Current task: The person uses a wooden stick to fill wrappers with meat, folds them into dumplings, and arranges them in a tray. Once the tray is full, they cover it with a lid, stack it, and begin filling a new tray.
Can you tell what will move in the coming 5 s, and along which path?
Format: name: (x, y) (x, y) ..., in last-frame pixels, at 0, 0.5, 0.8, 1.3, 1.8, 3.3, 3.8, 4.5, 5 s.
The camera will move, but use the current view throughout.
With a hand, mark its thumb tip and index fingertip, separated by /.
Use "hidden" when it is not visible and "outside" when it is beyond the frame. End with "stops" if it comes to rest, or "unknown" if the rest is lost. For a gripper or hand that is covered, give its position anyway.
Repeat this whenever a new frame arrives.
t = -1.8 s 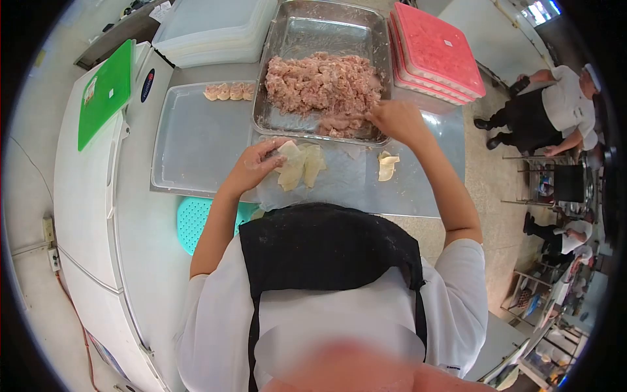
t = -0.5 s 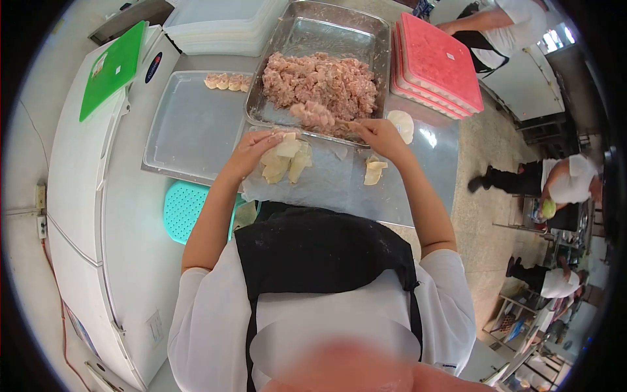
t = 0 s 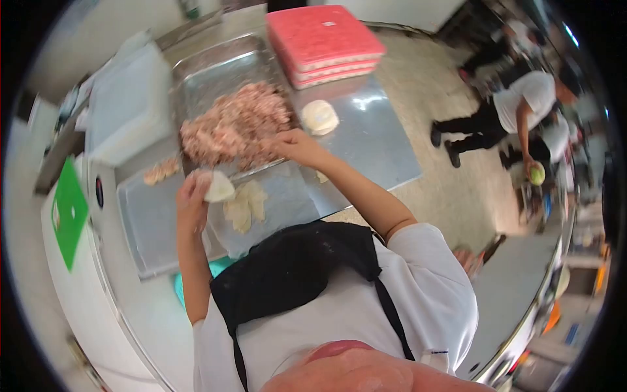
wooden stick: (263, 145) (273, 144) (260, 143) (273, 147) (303, 142) (211, 152) (247, 120) (263, 118) (232, 149)
dumpling wrapper with meat filling: (218, 186) (231, 160) (234, 157) (223, 158) (229, 141) (184, 156) (213, 134) (224, 131) (196, 158)
left hand: (210, 180)/(213, 179) (218, 149)/(216, 141) (221, 148)/(224, 135) (207, 146)/(213, 127) (214, 136)/(221, 115) (198, 155)/(181, 117) (225, 136)/(215, 124) (244, 135)/(234, 119) (217, 165)/(205, 150)
right hand: (270, 146)/(273, 151) (283, 147)/(275, 146) (265, 149)/(257, 153) (283, 152)/(274, 160) (314, 151)/(301, 157) (247, 172)/(252, 168) (280, 135)/(273, 125) (295, 119)/(288, 113) (271, 152)/(265, 141)

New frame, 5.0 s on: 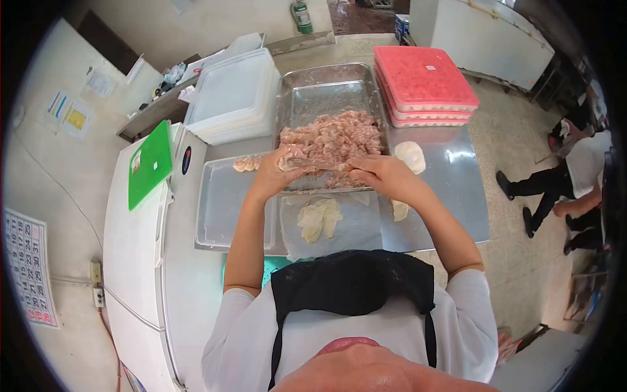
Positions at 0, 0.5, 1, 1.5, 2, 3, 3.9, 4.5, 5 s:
wooden stick: (323, 164) (364, 182) (372, 205) (358, 192) (348, 182) (357, 174) (333, 183) (313, 164) (332, 167)
dumpling wrapper with meat filling: (289, 162) (221, 186) (231, 166) stops
dumpling wrapper with meat filling: hidden hidden hidden (303, 216) (325, 208) (318, 211) (308, 192) (302, 164) (297, 163)
left hand: (306, 173)/(299, 157) (226, 191)/(220, 180) (231, 170)/(217, 150) (286, 209)/(288, 197) (332, 218)/(329, 210) (311, 208)/(315, 207) (302, 186)/(310, 180) (265, 146)/(303, 138) (268, 142)/(296, 134)
right hand: (356, 176)/(354, 165) (369, 208)/(366, 202) (370, 238)/(370, 233) (366, 188)/(371, 187) (360, 183)/(367, 184) (362, 170)/(373, 174) (332, 195)/(334, 189) (330, 188)/(329, 181) (363, 185)/(360, 174)

